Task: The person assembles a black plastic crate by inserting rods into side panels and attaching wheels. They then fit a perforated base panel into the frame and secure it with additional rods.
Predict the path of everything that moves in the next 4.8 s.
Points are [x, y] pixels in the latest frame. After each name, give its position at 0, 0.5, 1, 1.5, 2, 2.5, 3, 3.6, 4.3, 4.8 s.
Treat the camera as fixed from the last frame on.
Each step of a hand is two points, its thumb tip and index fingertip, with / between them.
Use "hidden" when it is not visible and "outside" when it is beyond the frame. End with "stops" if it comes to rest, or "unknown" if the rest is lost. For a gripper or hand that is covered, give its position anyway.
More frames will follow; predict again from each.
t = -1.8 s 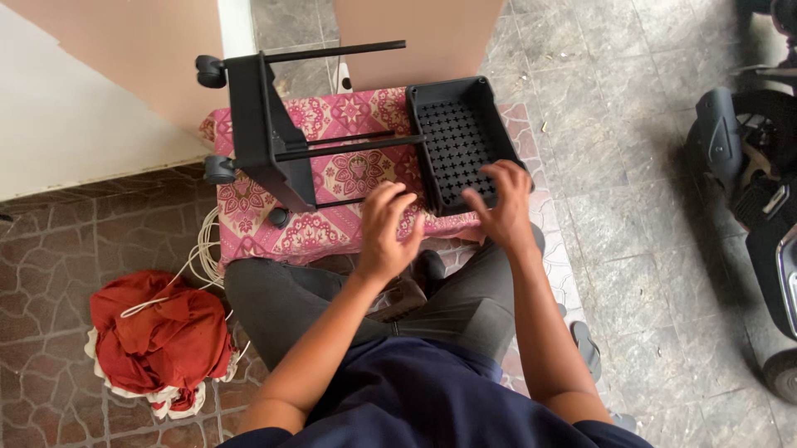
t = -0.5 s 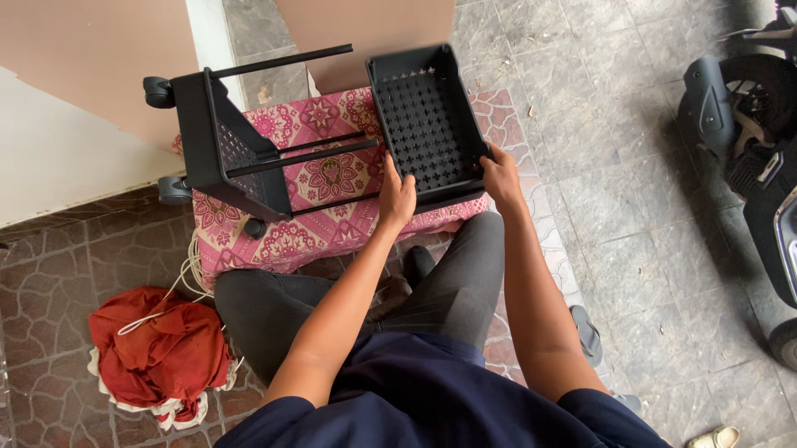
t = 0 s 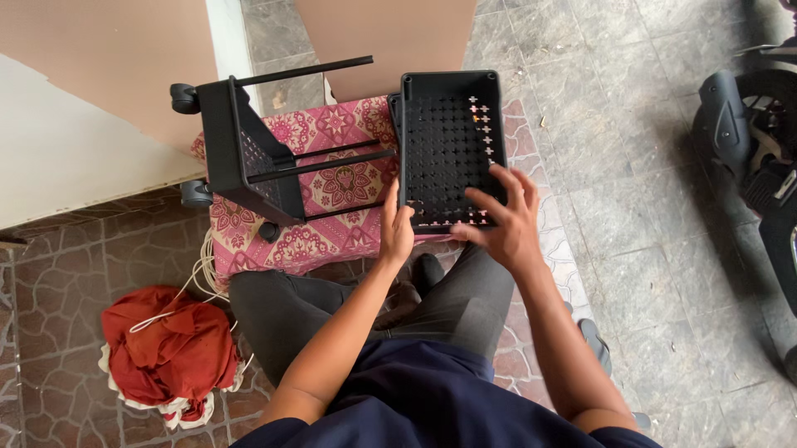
black wheeled cart base with rods: [261, 156] [261, 156] [262, 174] [236, 206] [242, 244] [212, 268] [229, 277] stops
black perforated plastic tray: [452, 149] [463, 117] [449, 120] [368, 155] [375, 160] [381, 176] [389, 185] [383, 178] [382, 187] [381, 187]
left hand: [405, 206]/[399, 173] [360, 179]/[338, 144] [303, 228]/[288, 213] [292, 262]/[271, 252] [300, 283]/[282, 274] [300, 205]/[268, 181] [301, 193]/[309, 163] [311, 194]/[306, 168] stops
right hand: [456, 231]/[473, 195] [473, 212]/[480, 202] [490, 156]/[491, 148] [411, 179]/[411, 172] [373, 195]/[401, 166] [382, 211]/[407, 186] [412, 199]/[423, 182] [402, 188]/[406, 129] [403, 188]/[402, 139] [408, 192]/[410, 145]

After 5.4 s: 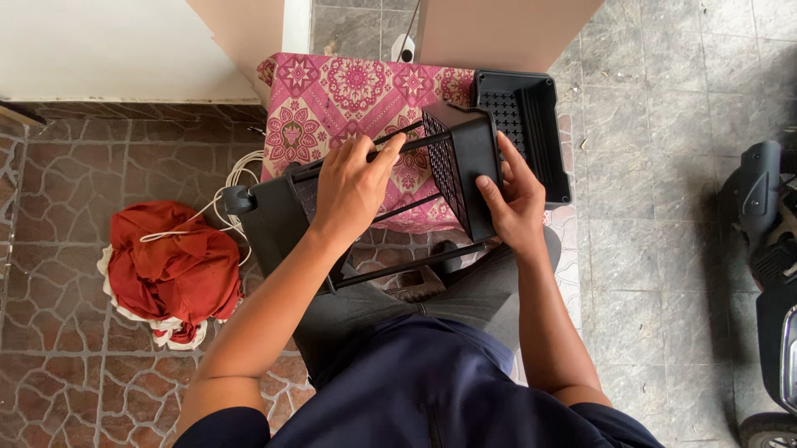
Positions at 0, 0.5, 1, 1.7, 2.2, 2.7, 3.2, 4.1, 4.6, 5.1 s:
black wheeled cart base with rods: [289, 218] [292, 219] [289, 220] [284, 223] [286, 220] [286, 222] [312, 218] [321, 173] stops
black perforated plastic tray: [462, 168] [466, 169] [466, 171] [467, 173] [466, 174] [463, 176] [469, 170] [476, 143] stops
left hand: [393, 160]/[402, 134] [397, 158]/[399, 136] [431, 145]/[425, 136] [429, 146]/[423, 144] [430, 145]/[424, 142] [430, 147]/[423, 143] [419, 273]/[407, 241] [400, 232]/[385, 226] stops
right hand: [479, 177]/[501, 133] [472, 179]/[503, 124] [470, 180]/[504, 123] [468, 184]/[500, 128] [466, 186]/[500, 128] [464, 185]/[496, 126] [468, 172]/[505, 119] [500, 147]/[511, 110] stops

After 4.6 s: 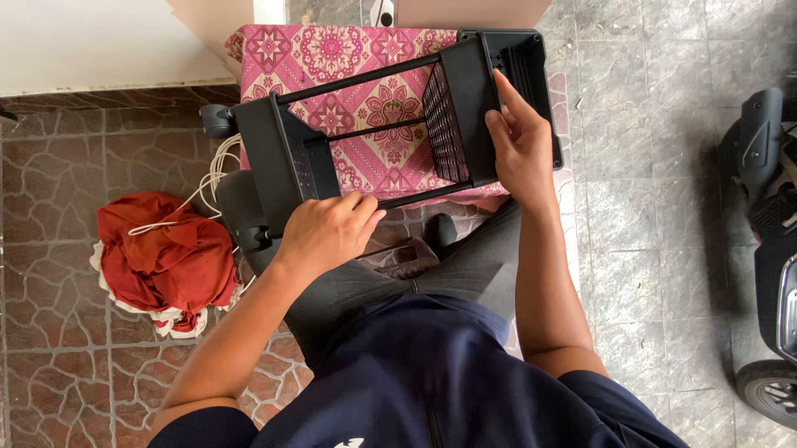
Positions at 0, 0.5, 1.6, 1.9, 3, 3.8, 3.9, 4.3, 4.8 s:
black wheeled cart base with rods: [291, 157] [291, 158] [283, 131] [282, 128] [272, 115] [272, 106] stops
black perforated plastic tray: [462, 112] [461, 112] [460, 103] [461, 105] [447, 97] [451, 96] stops
left hand: [382, 215]/[365, 211] [379, 213]/[363, 211] [293, 155]/[243, 138] [291, 146]/[241, 130] [417, 179]/[411, 147] [430, 173]/[419, 165] stops
right hand: [488, 113]/[497, 71] [485, 114]/[495, 73] [477, 130]/[476, 117] [477, 129]/[480, 118] [462, 124]/[467, 98] [461, 132]/[456, 117] [461, 132]/[457, 117] [461, 133]/[457, 113] [459, 134]/[454, 119]

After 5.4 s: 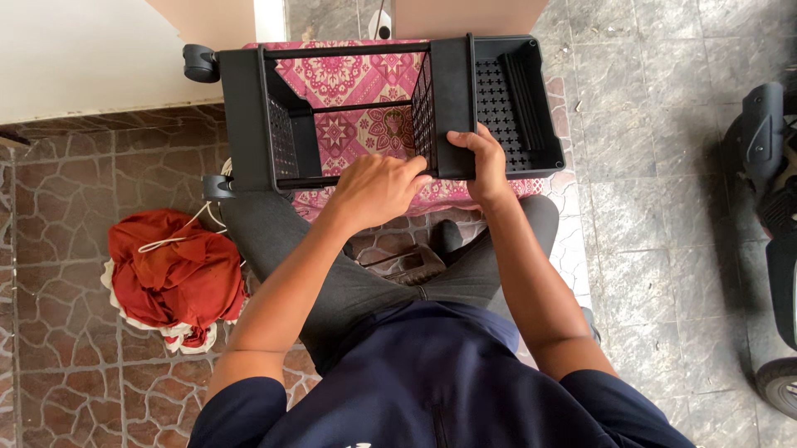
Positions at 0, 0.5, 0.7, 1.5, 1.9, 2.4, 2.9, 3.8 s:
black wheeled cart base with rods: [276, 122] [273, 127] [273, 119] [268, 137] [272, 169] [272, 158] [282, 138] [276, 108]
black perforated plastic tray: [446, 107] [444, 107] [445, 106] [450, 134] [452, 168] [450, 158] [447, 125] [446, 91]
left hand: [428, 179]/[413, 179] [431, 180]/[416, 179] [429, 181]/[416, 176] [416, 81]/[390, 73] [426, 119]/[391, 125] [426, 112]/[391, 116] [436, 200]/[413, 185] [429, 163]/[406, 145]
right hand: [457, 136]/[450, 124] [459, 136]/[454, 119] [464, 137]/[460, 119] [453, 143]/[461, 117] [471, 83]/[452, 87] [480, 87]/[475, 58] [448, 140]/[469, 90] [447, 148]/[452, 128]

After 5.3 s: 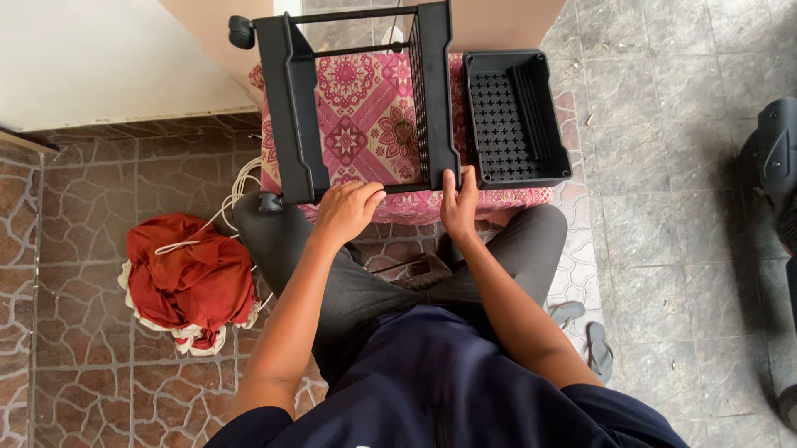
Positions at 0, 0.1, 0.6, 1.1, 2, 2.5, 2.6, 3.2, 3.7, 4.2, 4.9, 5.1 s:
black wheeled cart base with rods: [303, 109] [306, 111] [307, 108] [279, 163] [281, 170] [279, 170] [279, 168] [282, 168] [282, 146] [287, 141] [289, 142] [287, 148]
black perforated plastic tray: [433, 97] [436, 100] [443, 112] [443, 149] [451, 168] [448, 165] [448, 164] [449, 165] [449, 138] stops
left hand: [382, 193]/[379, 190] [382, 192]/[379, 190] [386, 174]/[385, 161] [402, 153]/[392, 135] [418, 143]/[410, 131] [419, 146]/[409, 133] [420, 147]/[410, 134] [423, 144]/[413, 133] [432, 213]/[421, 175] [422, 204]/[429, 194] [419, 207]/[406, 191] [413, 209]/[404, 201]
right hand: [448, 170]/[451, 177] [451, 171]/[452, 179] [463, 166]/[455, 185] [474, 139]/[471, 130] [473, 135]/[468, 121] [463, 133]/[486, 123] [463, 133]/[486, 123] [463, 129]/[461, 118] [462, 128]/[460, 140] [466, 141]/[457, 147] [469, 147]/[457, 137] [473, 149]/[469, 132]

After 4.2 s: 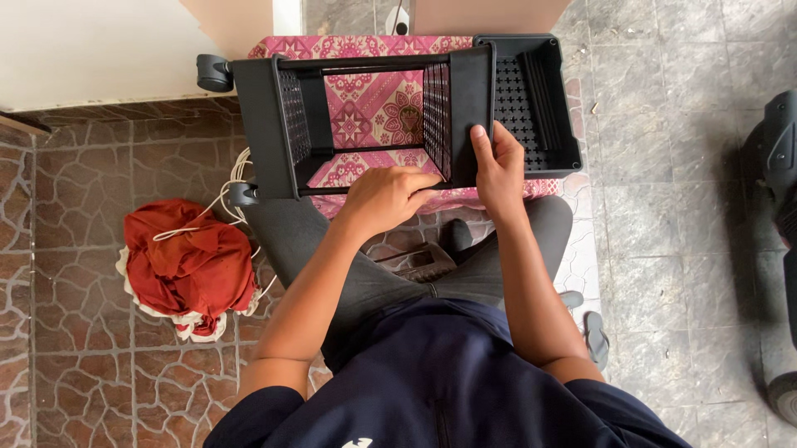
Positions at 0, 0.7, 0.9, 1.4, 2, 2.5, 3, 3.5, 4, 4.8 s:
black wheeled cart base with rods: [289, 127] [291, 127] [289, 134] [290, 130] [287, 153] [286, 176] [283, 183] [280, 170] [292, 139] [278, 149]
black perforated plastic tray: [461, 117] [458, 120] [457, 122] [460, 119] [463, 141] [466, 172] [458, 173] [457, 163] [458, 126] [453, 136]
left hand: [428, 193]/[435, 182] [425, 196]/[412, 179] [419, 198]/[410, 189] [424, 195]/[412, 191] [423, 140]/[408, 97] [416, 138]/[402, 124] [421, 157]/[400, 149] [416, 121]/[399, 79] [435, 202]/[422, 196] [423, 126]/[396, 86]
right hand: [475, 127]/[464, 134] [477, 134]/[464, 123] [480, 136]/[475, 118] [470, 131]/[461, 119] [474, 151]/[463, 144] [531, 81]/[482, 80] [503, 103]/[448, 115] [456, 143]/[484, 101] [473, 120]/[467, 100] [468, 141]/[463, 125]

